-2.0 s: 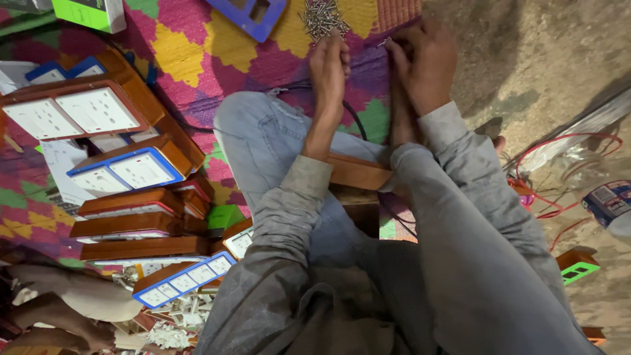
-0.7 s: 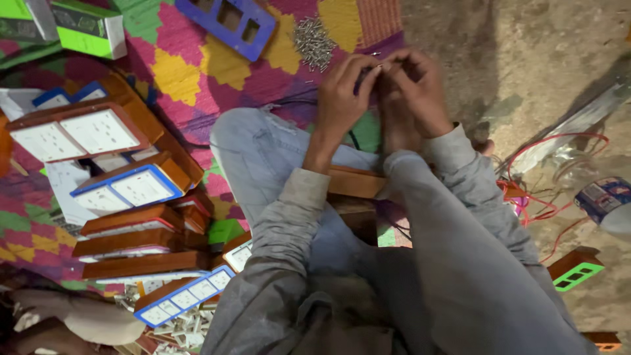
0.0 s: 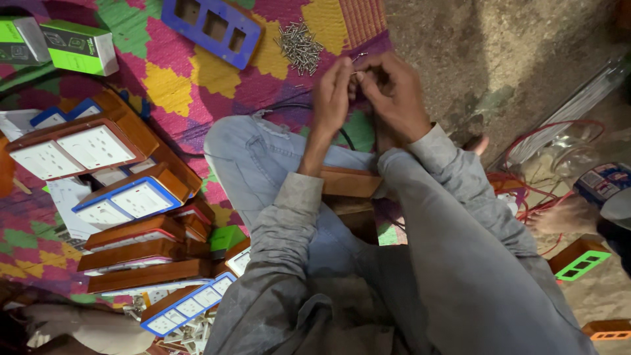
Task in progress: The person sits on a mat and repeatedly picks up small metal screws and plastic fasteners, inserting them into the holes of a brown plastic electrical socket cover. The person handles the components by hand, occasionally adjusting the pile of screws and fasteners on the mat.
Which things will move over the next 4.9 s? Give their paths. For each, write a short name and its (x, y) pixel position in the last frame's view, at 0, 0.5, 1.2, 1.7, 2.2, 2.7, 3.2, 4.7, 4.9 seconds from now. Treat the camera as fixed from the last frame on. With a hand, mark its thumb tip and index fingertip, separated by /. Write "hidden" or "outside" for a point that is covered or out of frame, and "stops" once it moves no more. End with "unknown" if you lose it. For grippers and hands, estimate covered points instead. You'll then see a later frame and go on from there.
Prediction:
left hand: (349, 61)/(355, 79) (350, 63)/(355, 80) (350, 63)/(356, 76) (331, 57)/(341, 71) (300, 53)/(313, 57) (302, 53)/(315, 61) (298, 50)/(317, 61) (306, 52)/(318, 62) (325, 52)/(329, 57)
right hand: (360, 76)/(364, 68) (361, 75)/(365, 68) (359, 75)/(363, 68) (340, 71)/(345, 63) (312, 65)/(314, 54) (312, 63)/(315, 54) (311, 65)/(312, 55) (364, 61)/(369, 53) (359, 59)/(366, 50)

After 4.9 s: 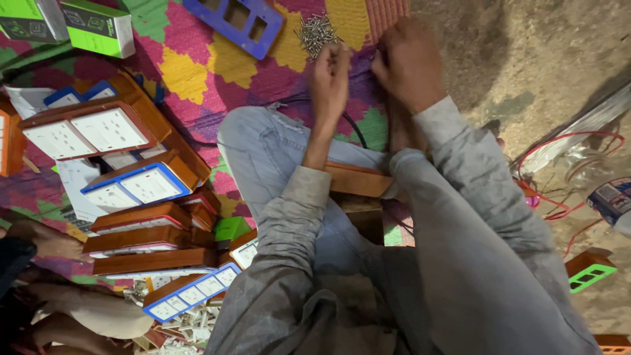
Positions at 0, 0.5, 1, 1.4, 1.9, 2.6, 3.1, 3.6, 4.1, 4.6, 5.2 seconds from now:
left hand: (346, 46)/(349, 51) (374, 62)/(369, 46) (371, 62)/(368, 60) (370, 57)/(376, 69) (365, 53)/(374, 68) (358, 61)/(363, 67) (348, 59)/(348, 78) (356, 62)/(357, 76) (360, 61)/(360, 75) (358, 61)/(360, 75) (355, 47)/(362, 55)
right hand: (380, 55)/(388, 46) (384, 53)/(383, 51) (383, 60)/(383, 61) (381, 69)/(385, 64) (377, 68)/(380, 63) (367, 73)/(372, 60) (372, 76)/(379, 67) (375, 77)/(380, 67) (374, 77)/(379, 67) (374, 79)/(378, 67) (363, 68)/(365, 58)

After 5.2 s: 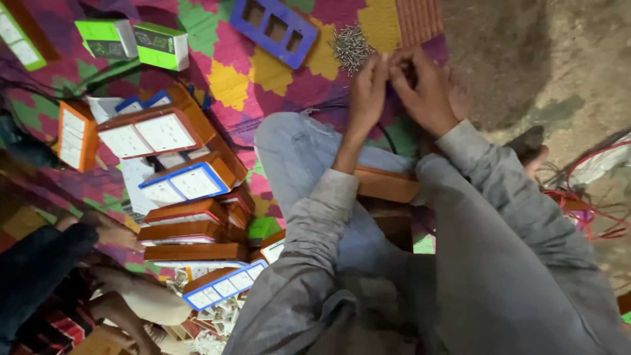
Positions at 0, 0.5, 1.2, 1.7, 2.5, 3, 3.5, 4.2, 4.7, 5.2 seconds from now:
left hand: (383, 51)/(390, 59) (330, 54)/(360, 57) (330, 57)/(350, 65) (385, 61)/(388, 53) (385, 49)/(394, 66) (384, 51)/(392, 66) (381, 50)/(391, 66) (388, 48)/(397, 66) (371, 41)/(382, 57) (334, 47)/(359, 57)

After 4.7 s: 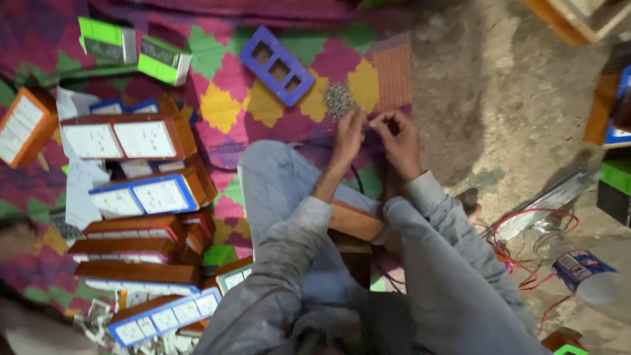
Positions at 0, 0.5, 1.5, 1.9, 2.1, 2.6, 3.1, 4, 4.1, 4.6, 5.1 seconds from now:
left hand: (360, 99)/(366, 113) (328, 97)/(346, 109) (373, 227)/(363, 209) (371, 227)/(361, 209) stops
right hand: (373, 123)/(375, 122) (372, 118)/(371, 112) (378, 175)/(383, 164) stops

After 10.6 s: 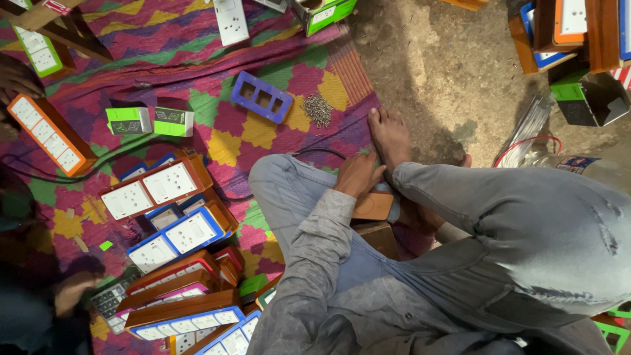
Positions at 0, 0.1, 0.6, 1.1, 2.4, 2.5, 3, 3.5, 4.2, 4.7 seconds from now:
wooden box with orange rim: (465, 4) (465, 4) (465, 4) (465, 4) (465, 4) (465, 4) (465, 4) (465, 4) outside outside
left hand: (385, 169)/(372, 159) (385, 168)/(371, 159) (385, 168)/(372, 159) (385, 166)/(373, 156) (385, 168)/(373, 159) (385, 168)/(373, 159) (385, 168)/(372, 160) (384, 160)/(374, 149) (379, 118)/(367, 122) (376, 116)/(365, 118)
right hand: (376, 124)/(375, 111) (375, 123)/(375, 112) (374, 124)/(374, 111) (373, 119)/(374, 109) (373, 123)/(374, 111) (374, 124)/(374, 112) (373, 124)/(373, 111) (382, 116)/(381, 103) (389, 93)/(385, 75) (382, 84)/(387, 78)

